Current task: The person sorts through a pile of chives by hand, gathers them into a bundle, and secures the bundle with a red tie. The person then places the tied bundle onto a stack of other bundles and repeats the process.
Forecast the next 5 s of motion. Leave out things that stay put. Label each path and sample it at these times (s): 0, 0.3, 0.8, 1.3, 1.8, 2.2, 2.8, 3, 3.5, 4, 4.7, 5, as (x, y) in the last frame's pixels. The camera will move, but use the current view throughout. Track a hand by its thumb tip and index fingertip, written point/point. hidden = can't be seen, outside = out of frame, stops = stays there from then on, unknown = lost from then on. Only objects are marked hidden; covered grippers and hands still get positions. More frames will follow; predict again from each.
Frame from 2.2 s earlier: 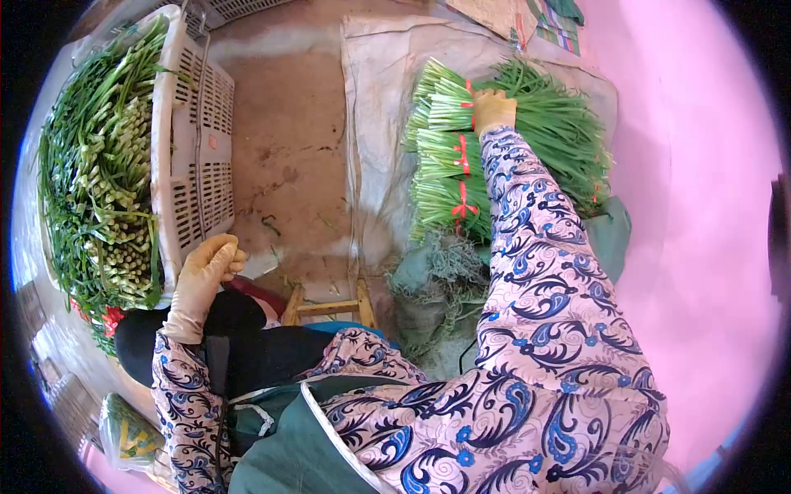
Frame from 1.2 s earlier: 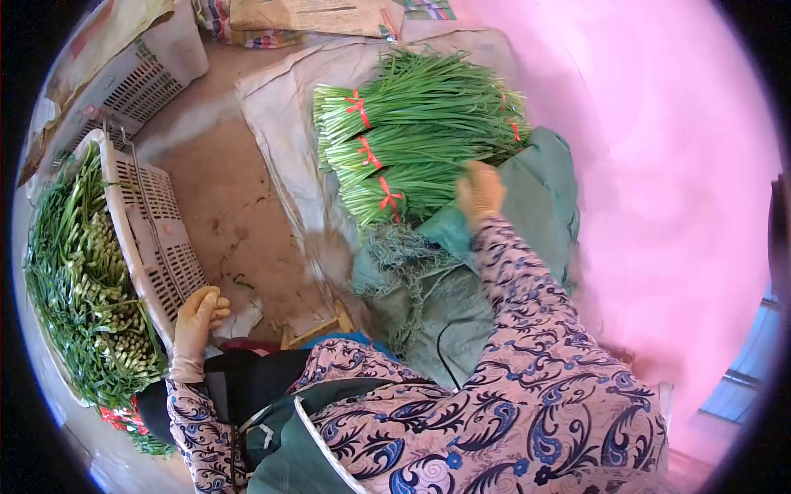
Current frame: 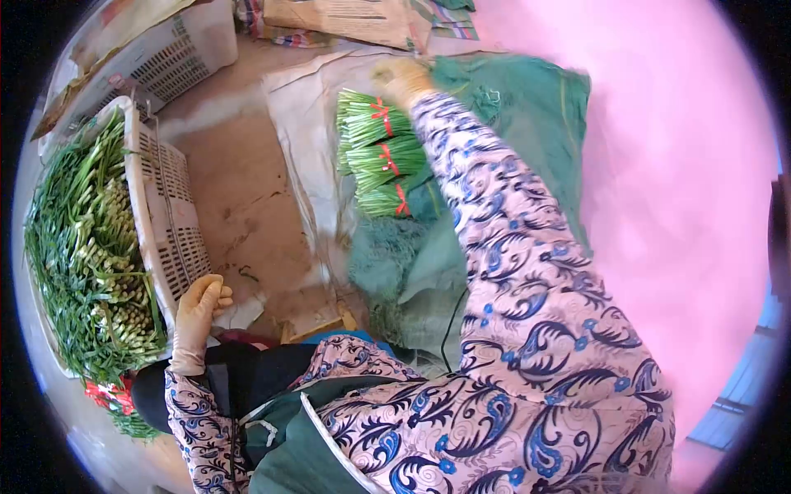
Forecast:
green cover cloth: (519, 142) (479, 150) (461, 139) (421, 129) (421, 129) hidden hidden hidden hidden hidden hidden hidden
untied bunch of chives: (134, 424) (134, 424) (134, 424) (134, 424) (134, 424) (134, 424) (134, 424) (146, 436) (148, 429) (150, 426) (152, 436) (150, 444)
left hand: (214, 284)/(221, 279) (212, 286)/(219, 282) (216, 283)/(221, 279) (210, 284)/(211, 277) (166, 438)/(155, 418) (232, 462)/(231, 454) (196, 433)/(194, 446) (189, 428)/(184, 443) (190, 427)/(186, 424) (188, 430)/(183, 425) (181, 432)/(178, 426) (177, 440)/(173, 428)
right hand: (378, 79)/(375, 76) (339, 162)/(330, 153) (388, 160)/(413, 130) (356, 152)/(349, 143) (173, 330)/(158, 329) (134, 477)/(127, 471) (163, 406)/(147, 398) (161, 411)/(144, 394) (175, 419)/(162, 402) (156, 388)/(154, 383) (169, 432)/(168, 415) (175, 447)/(172, 435)

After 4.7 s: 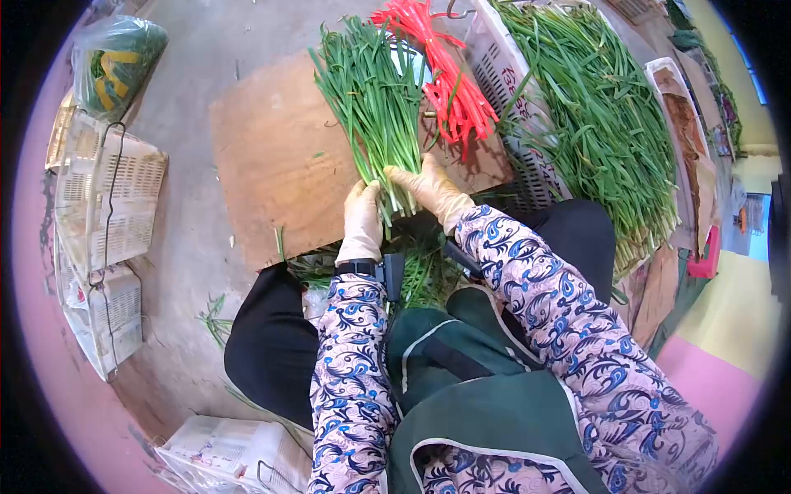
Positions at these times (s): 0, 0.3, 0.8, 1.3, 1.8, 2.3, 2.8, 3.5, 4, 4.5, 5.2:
untied bunch of chives: (374, 117) (374, 114) (364, 129) (365, 133) (362, 132) (366, 120) (360, 124) (361, 130) (372, 174) (414, 352) (388, 363)
single long green chive leaf: hidden hidden hidden hidden (392, 239) (395, 220) (385, 379) hidden hidden hidden hidden
left hand: (374, 181)/(379, 175) (369, 172)/(388, 170) (371, 169)/(390, 164) (356, 168)/(386, 159) (366, 174)/(388, 165) (378, 168)/(403, 158) (368, 171)/(395, 162) (391, 200)/(399, 191) (398, 281)/(391, 263) (408, 434)/(395, 416) (416, 427)/(401, 410)
right hand: (392, 167)/(406, 166) (380, 178)/(383, 169) (382, 195)/(377, 197) (387, 173)/(413, 161) (397, 180)/(404, 182) (400, 252)/(412, 246) (517, 399)/(517, 382) (391, 209)/(406, 209) (421, 164)/(420, 141) (431, 175)/(437, 170) (394, 342)/(387, 305)

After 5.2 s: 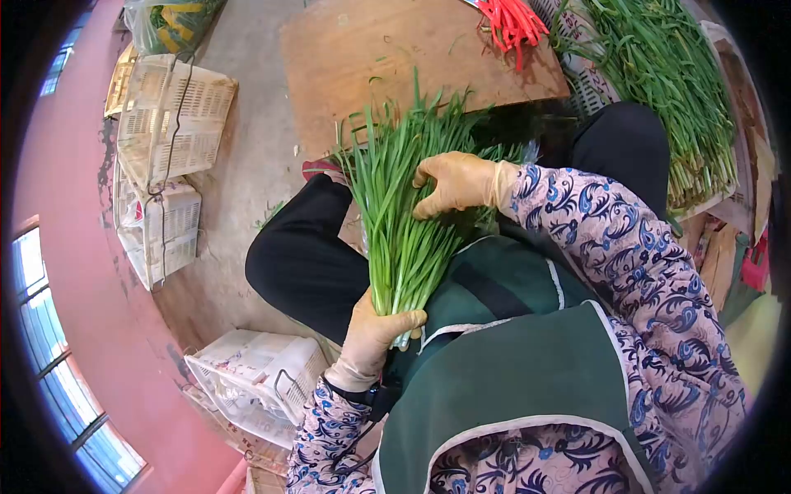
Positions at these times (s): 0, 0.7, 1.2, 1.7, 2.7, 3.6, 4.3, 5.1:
untied bunch of chives: (403, 216) (398, 199) (426, 209) (423, 220) (423, 213) (386, 239) (408, 235) (381, 228)
left hand: (425, 316)/(415, 296) (406, 306)/(402, 287) (393, 318)/(392, 292) (411, 312)/(415, 308) (446, 306)/(431, 282) (389, 324)/(384, 308) (415, 324)/(410, 301) (376, 291)/(389, 286)
right hand: (421, 217)/(424, 187) (440, 130)/(440, 122) (465, 79)/(460, 68) (459, 98)/(454, 90) (405, 265)/(416, 255) (496, 95)/(500, 99) (401, 195)/(400, 196) (506, 203)/(500, 201)

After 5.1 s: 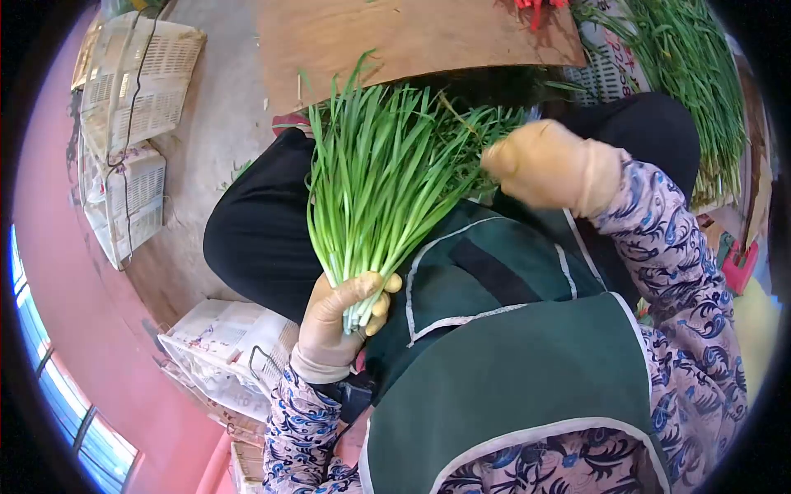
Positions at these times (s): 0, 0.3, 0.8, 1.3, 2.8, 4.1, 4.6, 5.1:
untied bunch of chives: (373, 198) (373, 193) (174, 197) (359, 138) (411, 118) (480, 124) (487, 119) (490, 125)
withered yellowish chive leaf: (462, 121) (507, 84) (567, 41) hidden hidden hidden hidden hidden
left hand: (369, 277)/(382, 268) (385, 295)/(375, 264) (202, 376)/(205, 300) (369, 224)/(388, 200) (489, 252)/(468, 202) (472, 221)/(461, 190) (476, 227)/(468, 193) (474, 205)/(461, 171)
right hand: (517, 175)/(510, 171) (577, 14)/(583, 21) (536, 61)/(541, 61) (454, 190)/(467, 195) (528, 200)/(516, 181) (607, 157)/(585, 121) (602, 135)/(572, 92) (605, 150)/(581, 114)

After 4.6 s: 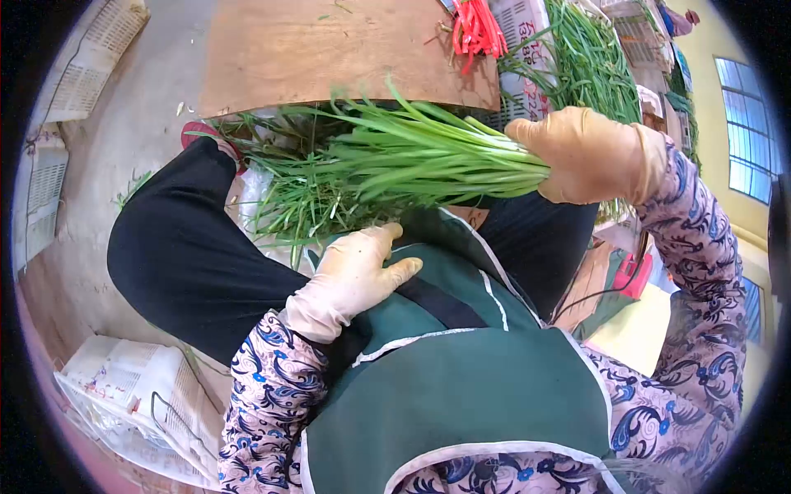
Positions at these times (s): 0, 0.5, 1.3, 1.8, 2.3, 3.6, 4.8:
untied bunch of chives: (439, 158) (439, 165) (447, 100) (589, 27) (370, 64) (368, 52) (364, 63)
left hand: (415, 265)/(403, 230) (418, 243)/(403, 208) (419, 240)/(401, 211) (415, 242)/(400, 214) (410, 228)/(395, 206) (337, 114)/(357, 111) (330, 107)/(351, 105)
right hand: (547, 181)/(526, 143) (549, 194)/(527, 162) (580, 152)/(531, 92) (555, 9)/(542, 7) (372, 150)/(369, 138) (378, 130)/(369, 126) (381, 117)/(365, 118)

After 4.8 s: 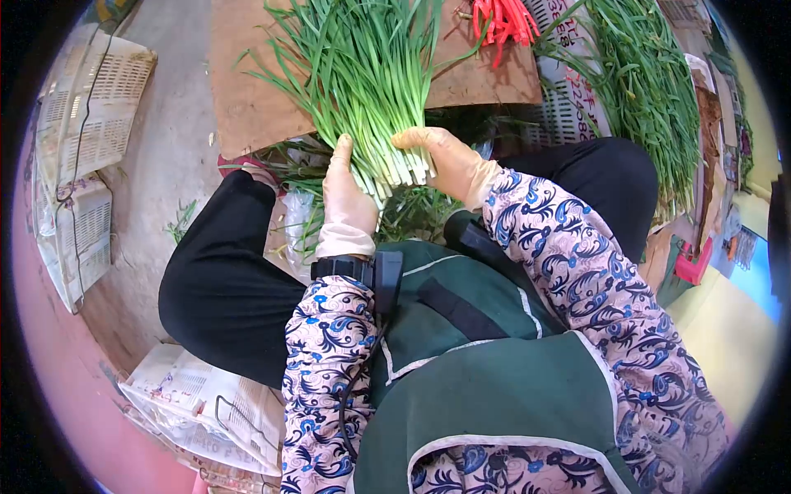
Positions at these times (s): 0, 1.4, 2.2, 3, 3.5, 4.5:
left hand: (343, 138)/(367, 128) (383, 139)/(389, 133) (379, 126)/(394, 122) (380, 125)/(401, 146) (366, 120)/(395, 154) (371, 115)/(391, 149)
right hand: (396, 139)/(381, 142) (395, 157)/(411, 155) (391, 166)/(402, 168) (383, 160)/(390, 170) (383, 147)/(393, 162) (382, 138)/(387, 156)

